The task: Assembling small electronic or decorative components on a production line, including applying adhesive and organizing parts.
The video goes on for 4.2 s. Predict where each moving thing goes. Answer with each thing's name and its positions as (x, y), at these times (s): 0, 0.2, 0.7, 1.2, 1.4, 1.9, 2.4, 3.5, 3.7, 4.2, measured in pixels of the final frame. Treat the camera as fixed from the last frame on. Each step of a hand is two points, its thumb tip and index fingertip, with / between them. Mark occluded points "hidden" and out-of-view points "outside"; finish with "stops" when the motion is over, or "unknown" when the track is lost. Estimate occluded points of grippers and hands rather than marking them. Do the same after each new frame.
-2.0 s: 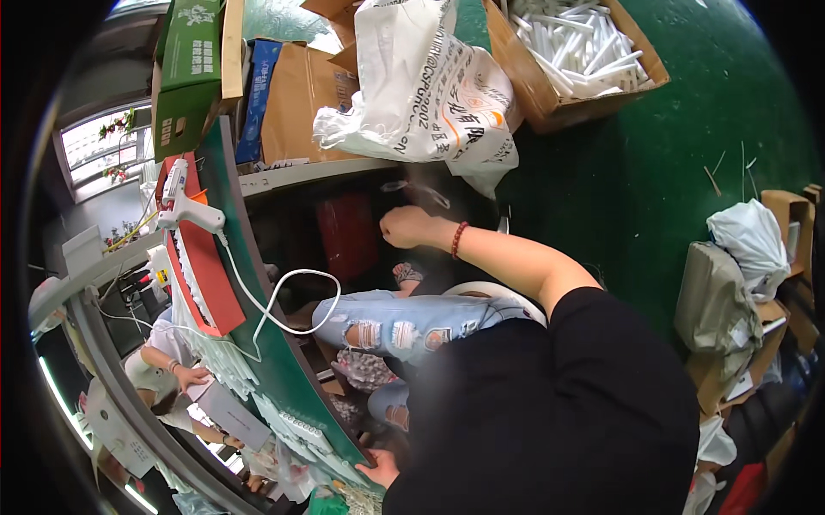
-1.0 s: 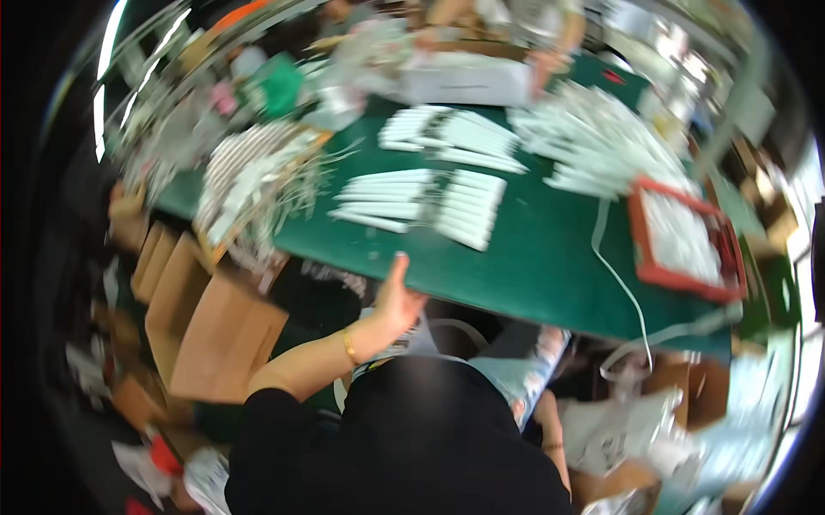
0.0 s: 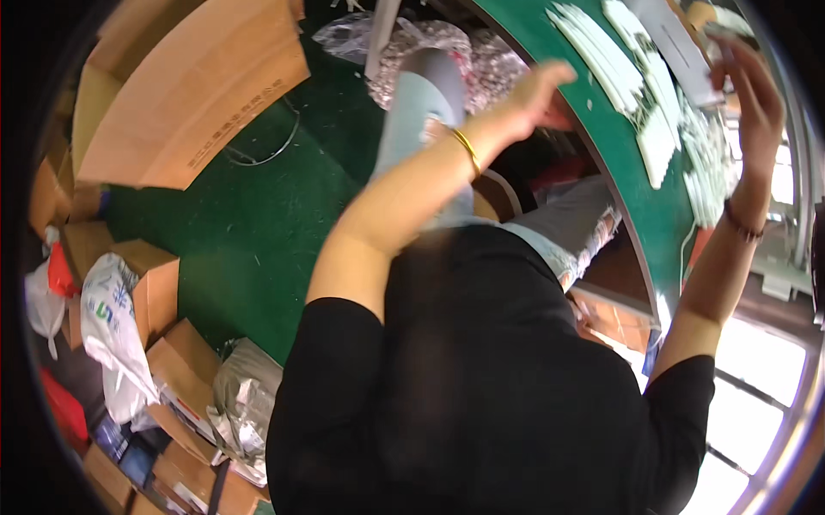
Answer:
left hand: (572, 73)/(573, 76) (541, 37)/(541, 43) (535, 44)/(538, 43) (477, 14)/(482, 8) (473, 11)/(477, 9) (475, 7)/(478, 8) (463, 10)/(467, 0) (457, 62)/(461, 48) (429, 76)/(433, 71) (454, 118)/(456, 104)
right hand: (731, 57)/(711, 36) (651, 11)/(641, 9) (710, 168)/(703, 157) (724, 311)/(728, 300) (706, 348)/(712, 338) (687, 388)/(692, 380) (645, 345)/(652, 330) (641, 197)/(645, 194) (645, 177)/(647, 176) (548, 180)/(544, 178)

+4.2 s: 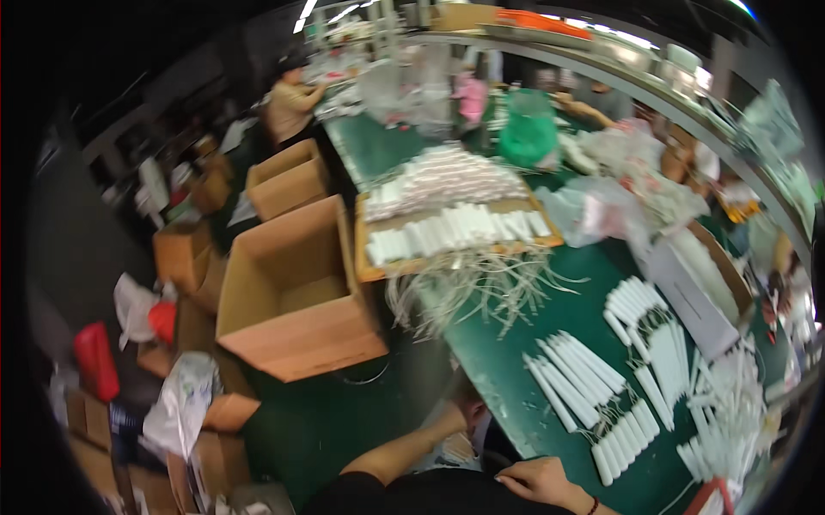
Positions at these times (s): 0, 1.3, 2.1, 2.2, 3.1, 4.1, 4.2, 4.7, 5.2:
bundle of silver batteries: hidden hidden hidden hidden hidden (764, 335) (766, 332) (781, 311) (436, 435)
left hand: (481, 410)/(487, 398) (411, 404)/(413, 400) (410, 407)/(413, 404) (412, 407)/(415, 403) (400, 408)/(403, 402) (465, 413)/(470, 396) (459, 417)/(467, 401) (492, 407)/(495, 392) (462, 449)/(463, 436)
right hand: (501, 478)/(502, 475) (531, 444)/(528, 446) (539, 430)/(538, 435) (536, 437)/(535, 441) (491, 471)/(490, 465) (758, 323)/(760, 321) (748, 353)/(750, 355) (771, 288)/(775, 278) (415, 430)/(402, 412)

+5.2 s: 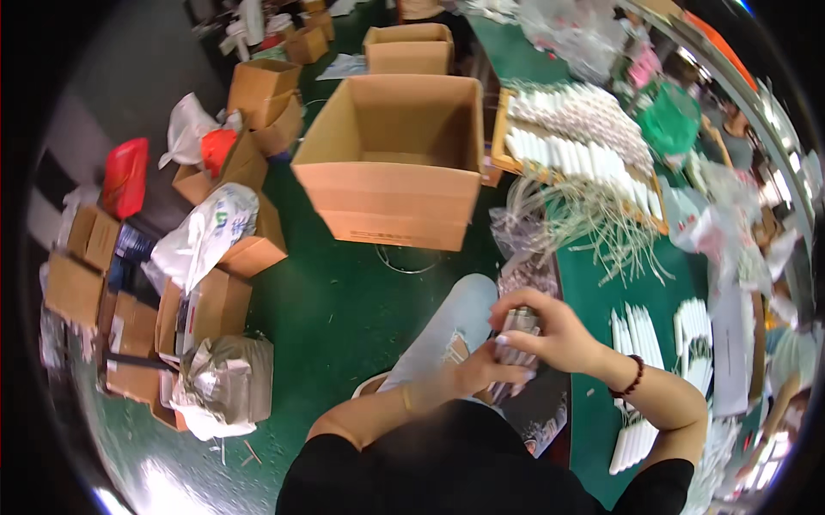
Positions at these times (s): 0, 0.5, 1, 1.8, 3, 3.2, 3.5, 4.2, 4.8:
bundle of silver batteries: (516, 350) (305, 362) (298, 336) (257, 365) (189, 353) (199, 364) hidden hidden hidden
left hand: (526, 375)/(530, 362) (310, 347)/(312, 354) (305, 323)/(307, 329) (265, 361)/(265, 362) (193, 360)/(186, 355) (204, 369)/(198, 365) (238, 396)/(236, 397) (217, 365)/(217, 355) (320, 305)/(325, 290)
right hand: (506, 335)/(502, 310) (530, 281)/(528, 270) (544, 291)/(542, 285) (443, 383)/(445, 381) (431, 364)/(429, 357) (438, 365)/(439, 358) (441, 365)/(444, 360) (411, 371)/(414, 367) (412, 378)/(416, 373)

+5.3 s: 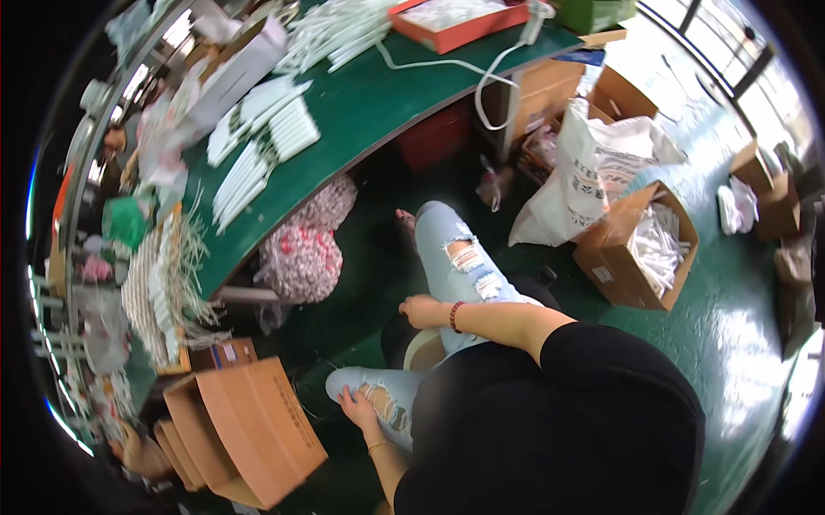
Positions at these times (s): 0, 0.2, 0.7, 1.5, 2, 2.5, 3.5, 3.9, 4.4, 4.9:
left hand: (356, 391)/(344, 384) (352, 380)/(342, 374) (349, 374)/(342, 369) (351, 375)/(345, 371) (328, 374)/(326, 375) (303, 320)/(300, 315) (407, 322)/(387, 328) (402, 314)/(410, 323) (392, 288)/(404, 302) (382, 271)/(380, 270)
right hand: (411, 315)/(404, 312) (410, 318)/(405, 319) (405, 325)/(402, 326) (412, 330)/(409, 332) (403, 488)/(388, 482) (368, 464)/(361, 481) (410, 145)/(381, 122) (438, 113)/(402, 103) (432, 121)/(395, 112) (418, 106)/(388, 104)

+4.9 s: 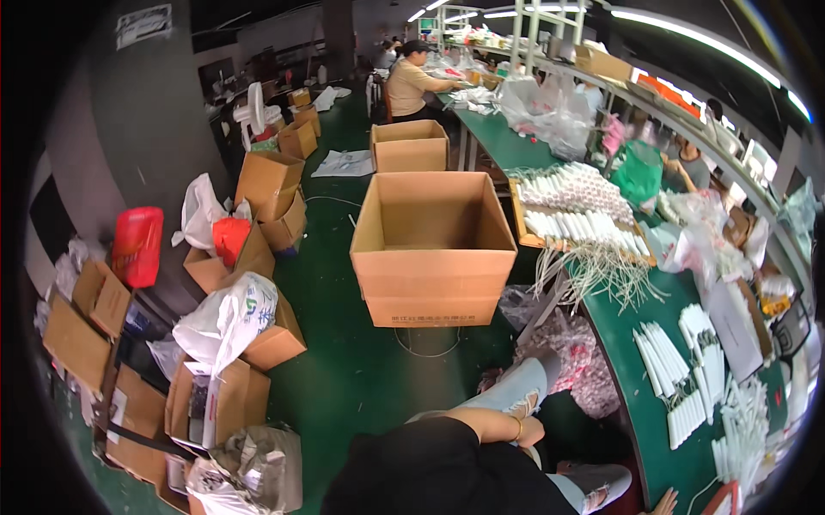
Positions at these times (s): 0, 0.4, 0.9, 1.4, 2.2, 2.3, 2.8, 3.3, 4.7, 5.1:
left hand: (528, 439)/(529, 436) (522, 435)/(520, 429) (499, 444)/(518, 427) (512, 438)/(523, 428) (530, 447)/(531, 435) (528, 448)/(530, 436) (513, 451)/(526, 439) (511, 459)/(525, 453) (575, 440)/(577, 441) (578, 436)/(585, 431)
right hand: (659, 510)/(671, 487) (665, 507)/(674, 485) (561, 510)/(567, 500) (582, 455)/(585, 444) (595, 422)/(594, 410) (593, 431)/(593, 419) (550, 513)/(552, 503) outside (584, 507)/(581, 505) (583, 492)/(584, 484)

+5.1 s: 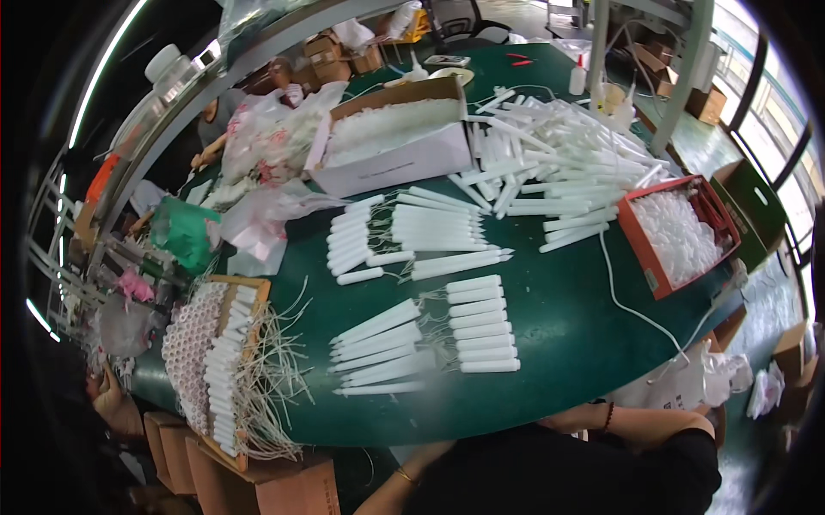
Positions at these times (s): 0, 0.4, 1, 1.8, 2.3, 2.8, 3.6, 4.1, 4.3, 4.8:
black pouch with strap: hidden hidden (564, 461) (565, 457) (600, 464) (586, 496) outside outside outside outside
left hand: (462, 417)/(460, 402) (443, 429)/(441, 418) (417, 408)/(412, 416) (453, 409)/(445, 415) (446, 396)/(441, 401) (431, 387)/(428, 391) (474, 388)/(472, 389) (470, 386)/(468, 386) stops
right hand: (533, 412)/(525, 405) (573, 407)/(566, 402) (566, 487)/(563, 497) (566, 463)/(565, 469) (582, 493)/(578, 493) outside outside outside outside outside

